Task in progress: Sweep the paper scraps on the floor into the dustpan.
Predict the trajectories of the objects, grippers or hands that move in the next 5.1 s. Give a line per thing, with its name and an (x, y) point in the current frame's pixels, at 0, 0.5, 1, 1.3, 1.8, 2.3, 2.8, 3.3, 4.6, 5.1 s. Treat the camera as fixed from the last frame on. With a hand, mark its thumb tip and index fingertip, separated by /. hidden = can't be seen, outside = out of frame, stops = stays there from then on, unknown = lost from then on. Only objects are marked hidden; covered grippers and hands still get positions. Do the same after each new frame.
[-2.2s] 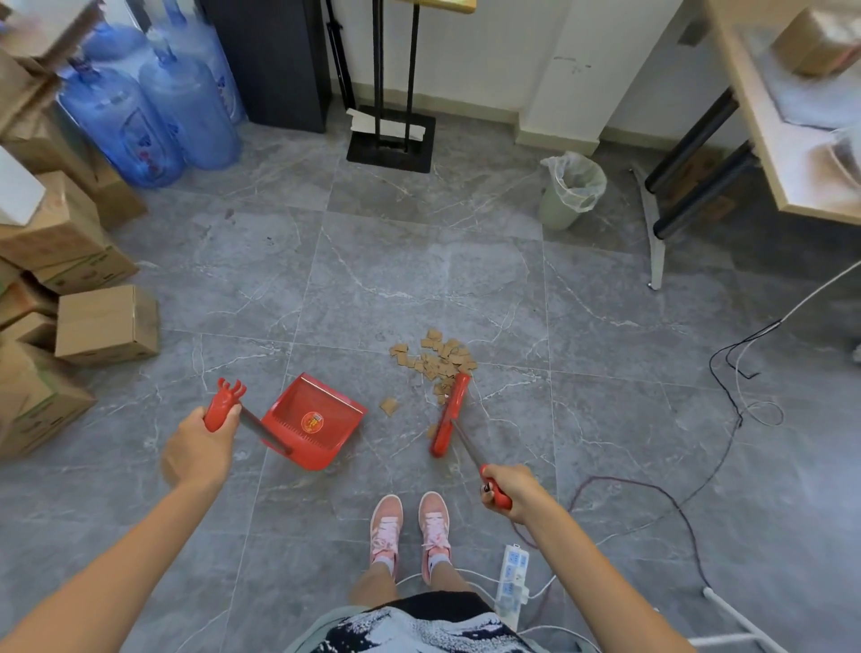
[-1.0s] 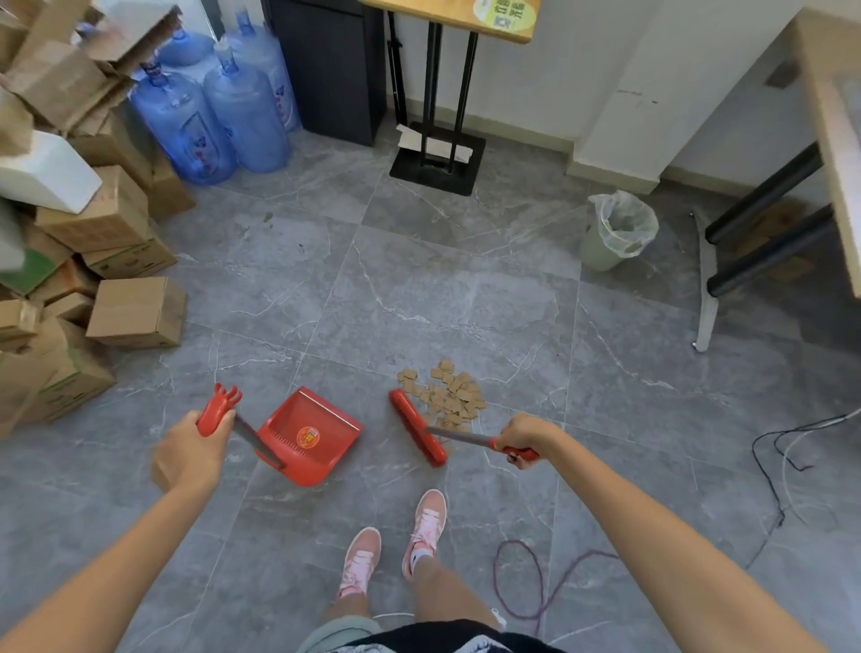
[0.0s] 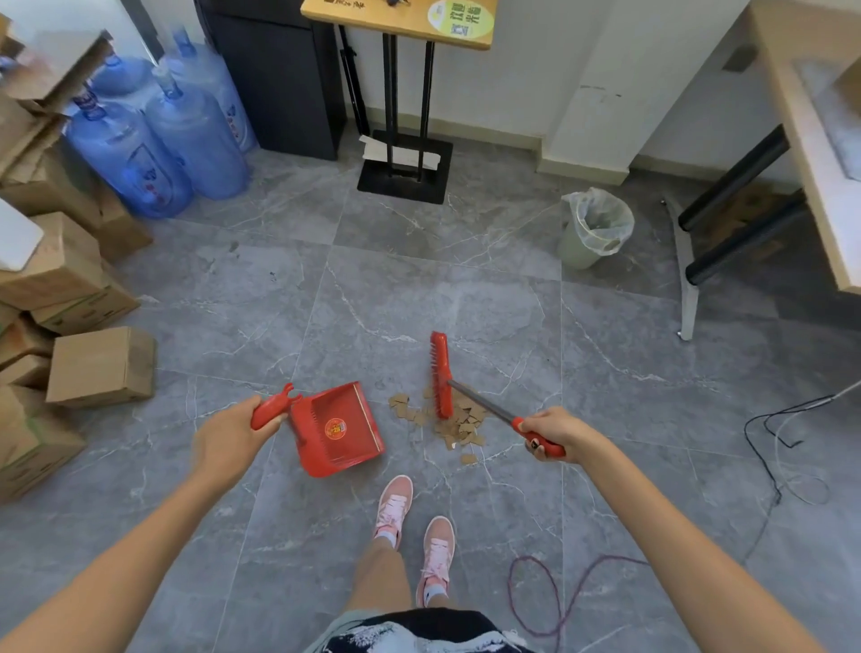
red long-handled dustpan: (330, 428) (334, 392) (354, 366) (360, 362) (369, 353) (359, 349) (356, 347) (347, 348) (305, 365) (308, 368)
red broom with grey shaft: (470, 393) (486, 369) (522, 376) (532, 408) (534, 423) (516, 420) (495, 417) (451, 397) (399, 386) (427, 388)
pile of brown paper scraps: (455, 419) (455, 419) (455, 419) (455, 419) (455, 419) (455, 419) (455, 419) (427, 362) (320, 366) (322, 366)
left hand: (281, 417)/(259, 426) (301, 374)/(283, 375) (314, 361)/(297, 359) (315, 349)/(302, 341) (345, 348)/(324, 342) (344, 336)/(324, 331) (353, 335)/(334, 333) (336, 340)/(317, 338) (268, 357)/(253, 356) (271, 373)/(256, 375)
right hand: (521, 432)/(523, 435) (531, 411)/(527, 409) (558, 424)/(552, 424) (560, 457)/(557, 457) (569, 482)/(570, 479) (529, 467)/(529, 470) (494, 459)/(494, 461) (436, 435)/(439, 439) (436, 444)/(429, 441) (449, 442)/(445, 441)

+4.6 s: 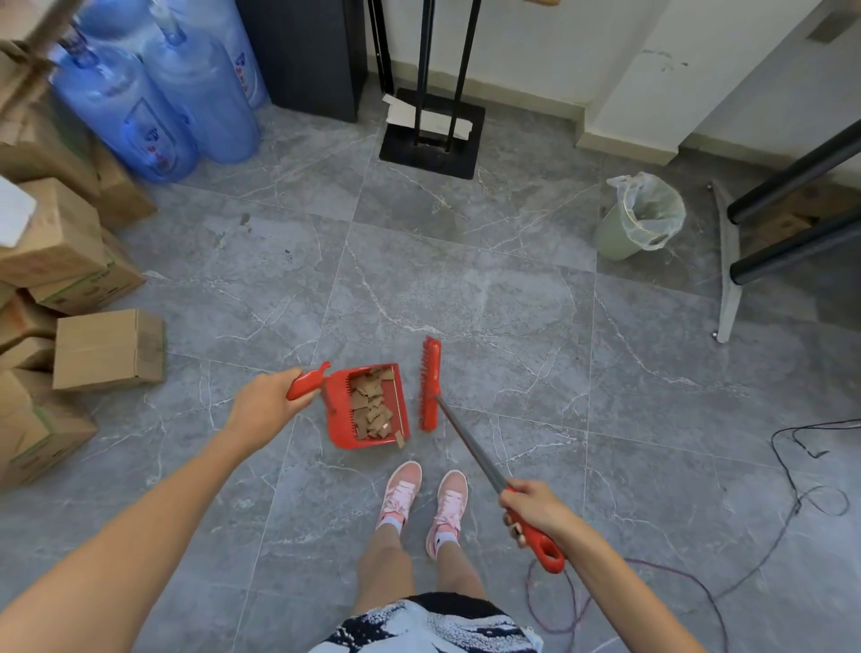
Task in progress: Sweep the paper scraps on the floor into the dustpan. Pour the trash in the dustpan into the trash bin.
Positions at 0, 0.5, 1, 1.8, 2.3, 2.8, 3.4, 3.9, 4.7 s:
red long-handled dustpan: (355, 404) (356, 404) (361, 405) (330, 409) (317, 404) (319, 415) (402, 431) (451, 378) (549, 280)
red broom with grey shaft: (460, 431) (488, 430) (480, 466) (413, 453) (351, 433) (367, 455) (468, 447) (551, 404) (618, 298)
pile of brown paper scraps: (371, 405) (372, 403) (375, 411) (360, 412) (353, 412) (350, 412) (404, 407) (437, 362) (512, 294)
left hand: (312, 393)/(298, 396) (316, 410)/(299, 412) (320, 398)/(305, 397) (285, 415)/(273, 411) (291, 412)/(279, 407) (285, 414)/(276, 411) (363, 385)/(352, 395) (415, 324)/(403, 340) (530, 227)/(517, 244)
right hand: (504, 503)/(497, 501) (514, 496)/(510, 495) (499, 532)/(496, 533) (405, 513)/(399, 516) (337, 494)/(335, 495) (385, 516)/(384, 519) (501, 511)/(503, 516) (581, 483)/(581, 477) (642, 361)/(645, 354)

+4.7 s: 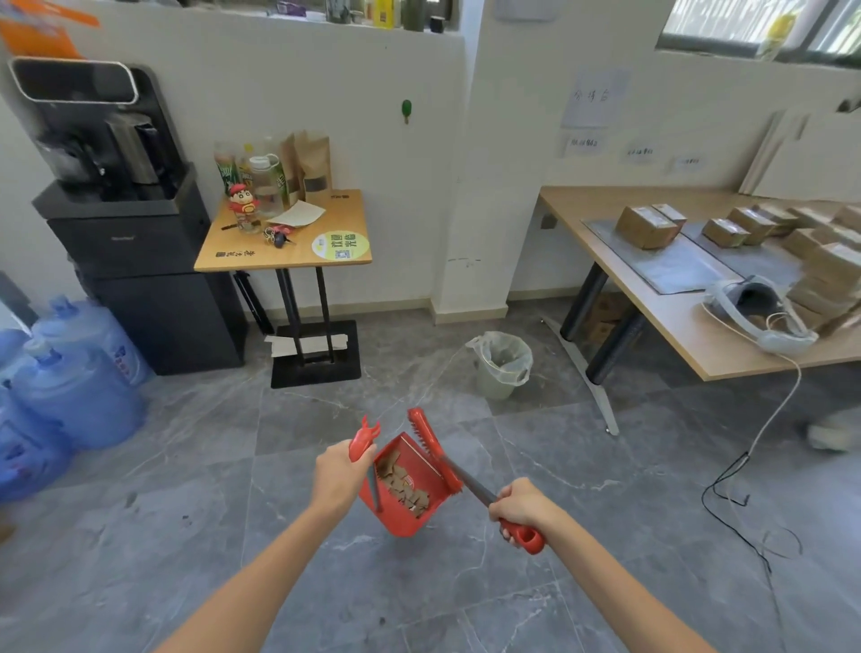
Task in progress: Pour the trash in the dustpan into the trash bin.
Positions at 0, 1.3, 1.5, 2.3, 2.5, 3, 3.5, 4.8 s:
red long-handled dustpan: (400, 485) (456, 337) (452, 326) (483, 329) (486, 324) (494, 297) (473, 281) (471, 257)
red broom with grey shaft: (460, 474) (495, 335) (499, 321) (517, 324) (521, 321) (525, 296) (513, 276) (527, 298)
pile of brown paper scraps: (404, 486) (457, 337) (455, 326) (485, 330) (490, 325) (497, 297) (475, 282) (474, 255)
left hand: (372, 447)/(363, 468) (428, 319)/(428, 331) (427, 307)/(425, 322) (456, 310)/(458, 318) (461, 304)/(462, 315) (466, 279)/(467, 289) (448, 261)/(445, 275) (445, 229)/(441, 239)
right hand: (498, 521)/(498, 513) (530, 360)/(528, 354) (534, 344)/(532, 341) (558, 334)/(553, 332) (560, 331)/(556, 331) (558, 311)/(556, 311) (548, 288)/(544, 289) (557, 309)/(557, 306)

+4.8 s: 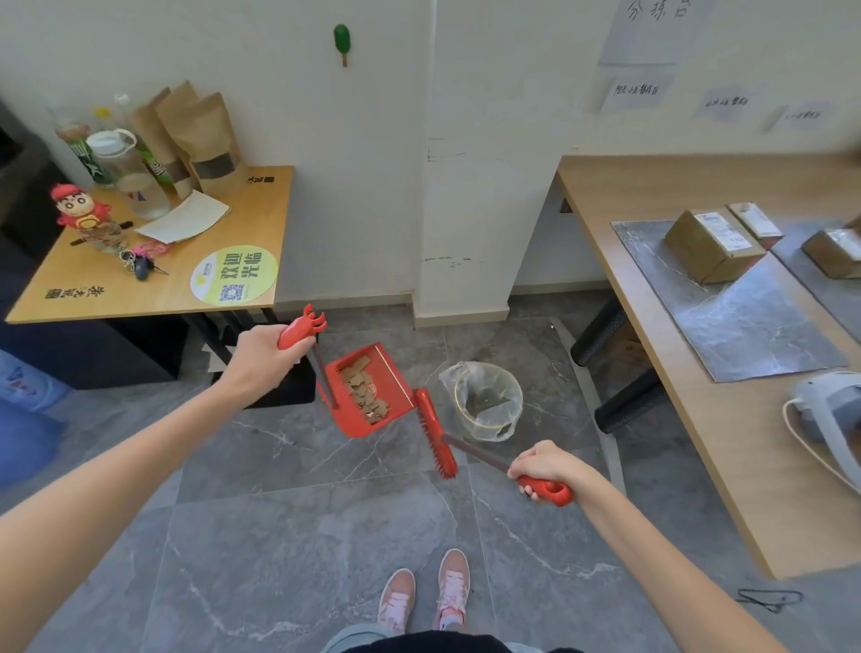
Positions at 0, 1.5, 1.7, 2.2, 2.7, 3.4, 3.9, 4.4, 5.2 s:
red long-handled dustpan: (359, 389) (481, 350) (491, 364) (500, 374) (495, 371) (494, 356) (497, 339) (502, 336) (406, 354)
red broom with grey shaft: (468, 448) (499, 472) (503, 474) (505, 493) (485, 490) (486, 493) (480, 497) (484, 487) (469, 480)
pile of brown paper scraps: (363, 388) (485, 346) (498, 360) (510, 377) (504, 382) (500, 381) (481, 403) stops
left hand: (311, 338)/(302, 357) (432, 370)/(416, 363) (445, 418)/(434, 404) (448, 513)/(434, 482) (459, 506)/(426, 487) (458, 480)/(430, 451) (447, 481)/(417, 454) (433, 478)/(397, 458) (388, 358)/(352, 370)
right hand: (515, 480)/(517, 474) (546, 515)/(552, 513) (548, 524)/(553, 522) (545, 541)/(549, 541) (524, 534)/(528, 530) (507, 520)/(514, 508) (508, 520)/(515, 517) (517, 515)/(523, 507) (507, 506)/(515, 497)

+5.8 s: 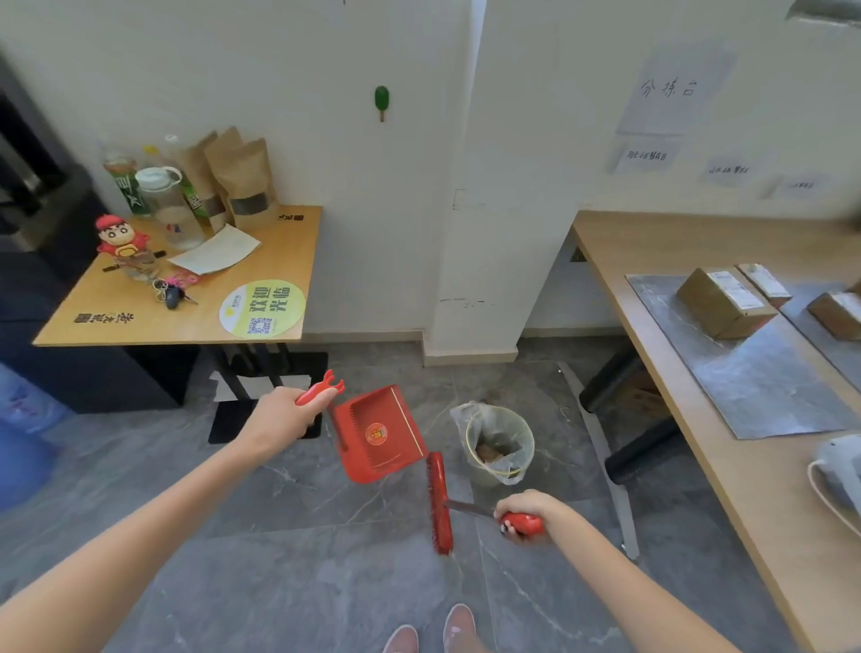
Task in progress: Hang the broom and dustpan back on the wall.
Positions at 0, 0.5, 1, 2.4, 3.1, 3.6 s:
red long-handled dustpan: (373, 432) (371, 410) (380, 361) (369, 366) stops
red broom with grey shaft: (459, 506) (447, 446) (445, 376) (396, 354) (386, 342) (383, 342)
left hand: (336, 387)/(310, 425) (319, 374)/(307, 412) (334, 336)/(328, 369) (395, 386)/(396, 391) (403, 389)/(380, 392) (412, 391)/(382, 371)
right hand: (502, 525)/(503, 523) (483, 453)/(487, 450) (477, 388)/(480, 383) (407, 366)/(410, 359) (403, 352)/(405, 356) (400, 358)/(404, 353)

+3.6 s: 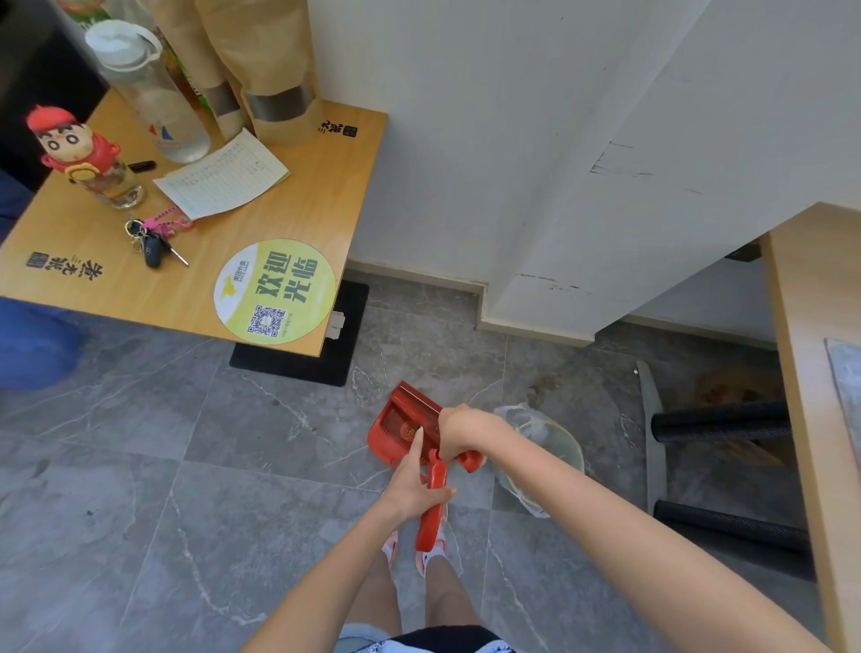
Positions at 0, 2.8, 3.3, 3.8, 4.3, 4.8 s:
red long-handled dustpan: (408, 434) (398, 431) (394, 433) (382, 440) (394, 434) (393, 428)
red broom with grey shaft: (432, 423) (412, 446) (415, 450) (408, 457) (425, 446) (418, 445)
left hand: (458, 490)/(422, 427) (441, 470)/(431, 456) (461, 489)/(416, 454) (464, 511)/(413, 471) (465, 500)/(434, 455) (462, 485)/(440, 444)
right hand: (452, 455)/(459, 458) (416, 471)/(402, 471) (428, 475)/(420, 476) (429, 490)/(438, 481) (442, 471)/(449, 466) (441, 474)/(446, 468)

